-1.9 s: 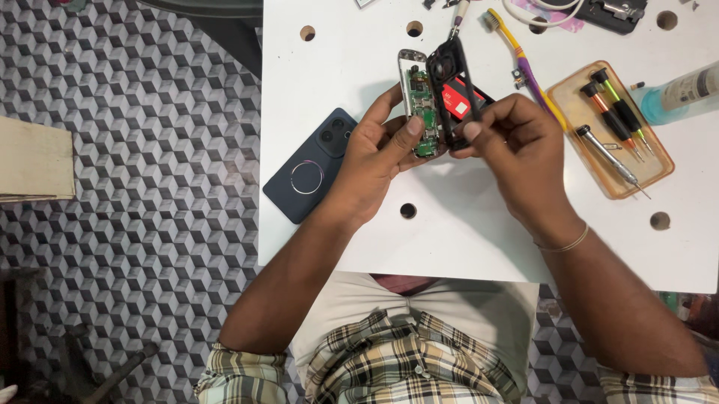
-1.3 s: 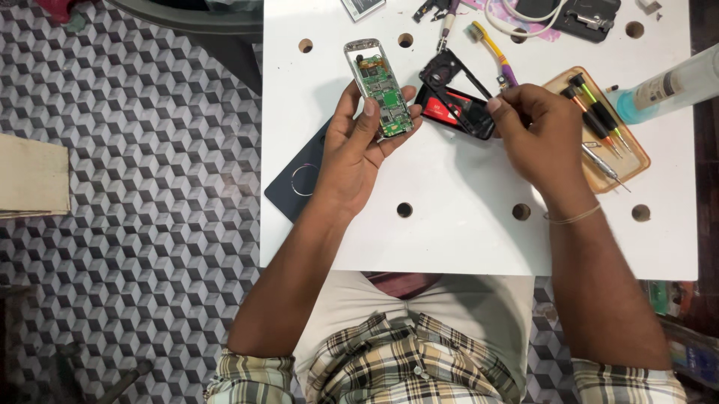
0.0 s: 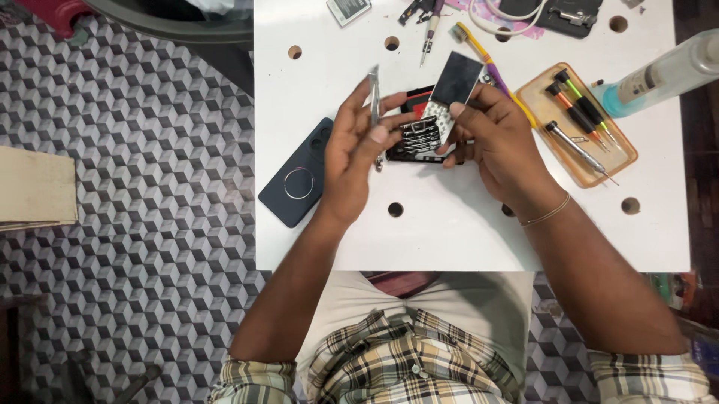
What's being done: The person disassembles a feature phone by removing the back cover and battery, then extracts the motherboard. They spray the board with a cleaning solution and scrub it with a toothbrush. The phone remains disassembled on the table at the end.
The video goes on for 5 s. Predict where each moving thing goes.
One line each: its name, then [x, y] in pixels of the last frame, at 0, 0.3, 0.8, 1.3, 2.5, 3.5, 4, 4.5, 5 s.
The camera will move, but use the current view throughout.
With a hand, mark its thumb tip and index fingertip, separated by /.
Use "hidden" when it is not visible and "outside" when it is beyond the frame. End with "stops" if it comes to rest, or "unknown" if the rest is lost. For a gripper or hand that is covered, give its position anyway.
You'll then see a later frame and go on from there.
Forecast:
green phone motherboard with screen: [449, 99] [448, 99] [464, 90] [506, 78] [464, 185] stops
silver phone front frame: [376, 117] [382, 121] [365, 107] [396, 158] [361, 143] [370, 143] stops
black phone keypad: [419, 137] [428, 150] [427, 137] stops
clear spray bottle of blue cleaner: [658, 76] [658, 76] [658, 76] [658, 76] [658, 76] [546, 213] [512, 181] [505, 181] [673, 133]
left hand: [382, 128]/[373, 83] [369, 120]/[388, 100] [353, 109]/[366, 80] [385, 155]/[386, 132] [423, 169]/[430, 124] [437, 216]/[423, 164] [364, 216]/[349, 186] [348, 198]/[341, 187] [346, 198]/[341, 188]
right hand: [456, 108]/[450, 105] [455, 107]/[454, 106] [468, 97]/[462, 89] [508, 98]/[507, 88] [694, 97]/outside [528, 225]/[528, 168] [499, 209]/[476, 172] [498, 212]/[468, 179] [633, 137]/outside

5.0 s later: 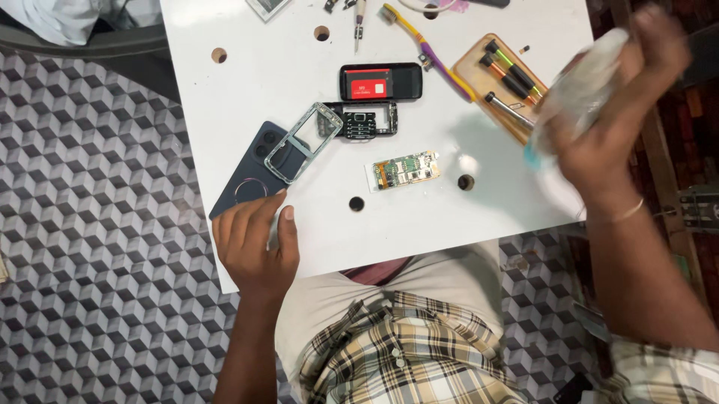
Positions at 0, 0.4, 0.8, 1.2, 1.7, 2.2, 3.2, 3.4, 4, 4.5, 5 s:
clear spray bottle of blue cleaner: [577, 93] [569, 16] [539, 39] stops
yellow and purple toothbrush: [429, 52] [429, 52] [429, 52] [428, 59] [454, 148] [446, 225] [474, 198] [446, 194] [441, 195] [427, 204] [405, 206]
left hand: [287, 205]/[281, 195] [285, 204]/[282, 197] [287, 204]/[283, 198] [378, 202]/[361, 166] [389, 196]/[377, 163] [388, 194]/[374, 159] [380, 195]/[370, 168] [380, 196]/[369, 170] [381, 196]/[370, 176] stops
right hand: [547, 101]/[614, 46] [576, 17]/outside [543, 36]/[574, 14] [440, 65]/[450, 65] [470, 174]/[465, 141] [473, 172]/[474, 159] [478, 207]/[485, 182] [464, 211]/[454, 183] [456, 226]/[440, 194] [448, 223]/[444, 218] [440, 225]/[424, 193]

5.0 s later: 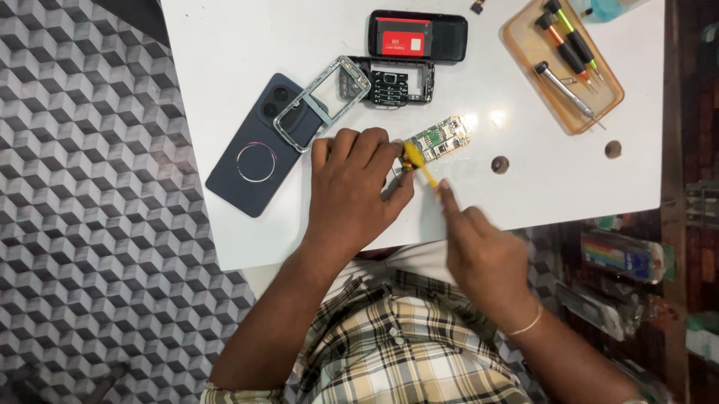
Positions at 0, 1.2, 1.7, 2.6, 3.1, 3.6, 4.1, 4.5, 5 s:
yellow and purple toothbrush: [440, 191] [476, 179] [436, 199] [457, 196] [450, 196] [476, 176] [486, 177] [468, 184] [475, 175]
right hand: [465, 209]/[455, 173] [471, 215]/[470, 217] [460, 213]/[451, 189] [481, 209]/[473, 193] [472, 217]/[478, 233] [472, 209]/[470, 207] [475, 213]/[468, 195] [471, 216]/[472, 224] [462, 210]/[457, 186]

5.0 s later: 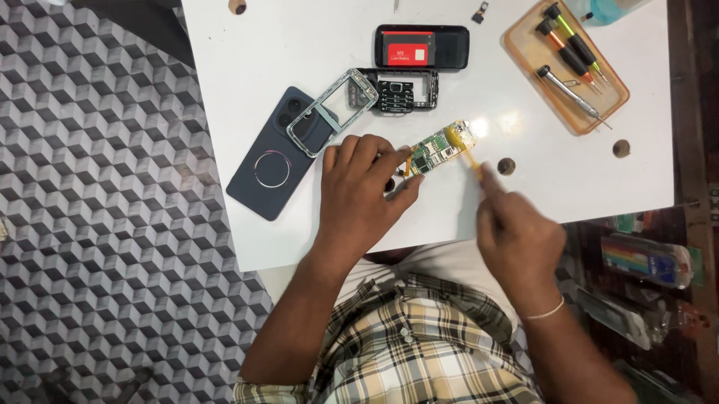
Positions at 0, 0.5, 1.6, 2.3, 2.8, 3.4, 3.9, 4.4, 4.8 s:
yellow and purple toothbrush: [481, 176] [490, 177] [476, 174] [490, 168] [513, 195] [482, 188] [463, 195] [451, 190] [447, 187]
left hand: [418, 180]/[409, 153] [418, 180]/[408, 153] [416, 181]/[407, 154] [415, 182]/[408, 158] [412, 167]/[407, 142] [421, 176]/[405, 140] [419, 178]/[405, 150] [420, 181]/[404, 150] [417, 201]/[445, 126]
right hand: [468, 210]/[463, 187] [483, 213]/[481, 216] [466, 206]/[460, 188] [490, 188]/[487, 157] [518, 211]/[521, 183] [484, 206]/[483, 178] [471, 216]/[457, 185] [461, 212]/[449, 183] [460, 211]/[448, 183]

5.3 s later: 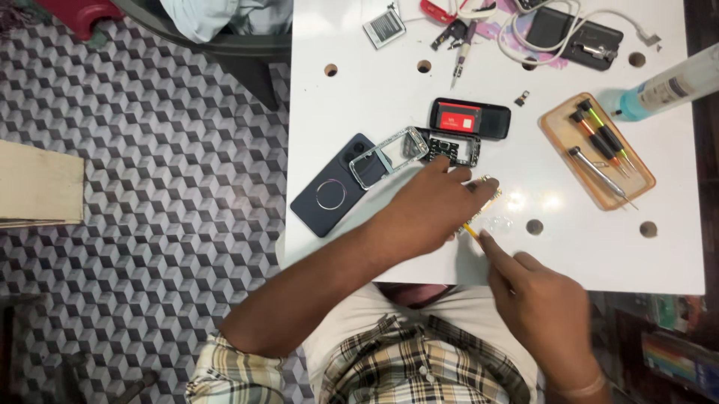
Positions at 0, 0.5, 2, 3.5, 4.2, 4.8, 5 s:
yellow and purple toothbrush: [479, 238] [485, 239] [492, 245] [503, 207] [507, 200] [490, 254] [495, 246]
left hand: [450, 223]/[488, 185] [449, 223]/[487, 186] [472, 238]/[471, 166] [477, 243]/[460, 190] stops
right hand: [491, 265]/[481, 233] [495, 262]/[483, 232] [500, 272]/[497, 234] [504, 251]/[499, 211] [509, 246]/[504, 205] [498, 283]/[488, 240] [501, 282]/[495, 241]

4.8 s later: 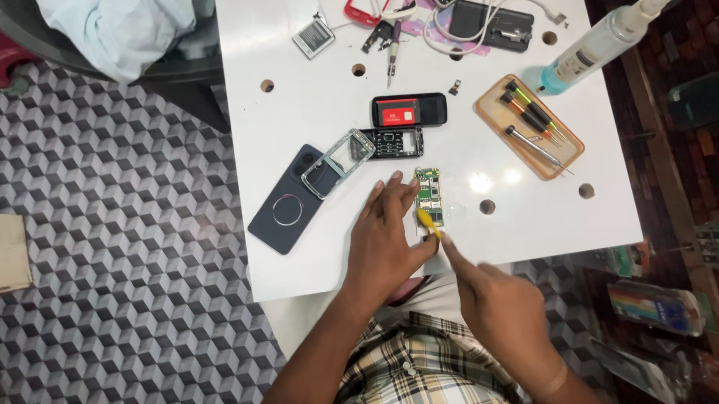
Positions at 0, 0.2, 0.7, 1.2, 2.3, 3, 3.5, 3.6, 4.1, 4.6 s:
yellow and purple toothbrush: [446, 242] [449, 234] [446, 230] [442, 225] [456, 206] [467, 184] [468, 214] [458, 204] [470, 208] [477, 206]
left hand: [434, 234]/[409, 188] [434, 234]/[407, 187] [432, 236]/[408, 192] [445, 269]/[432, 237] [453, 265]/[430, 238] [454, 260]/[432, 243] [452, 254]/[434, 238] stops
right hand: [459, 268]/[441, 230] [462, 267]/[447, 230] [459, 268]/[446, 234] [458, 260]/[443, 227] [483, 229]/[457, 203] [498, 209]/[474, 186] [492, 235]/[466, 206] [487, 238]/[461, 208] [492, 239]/[470, 213] [496, 242]/[472, 209]

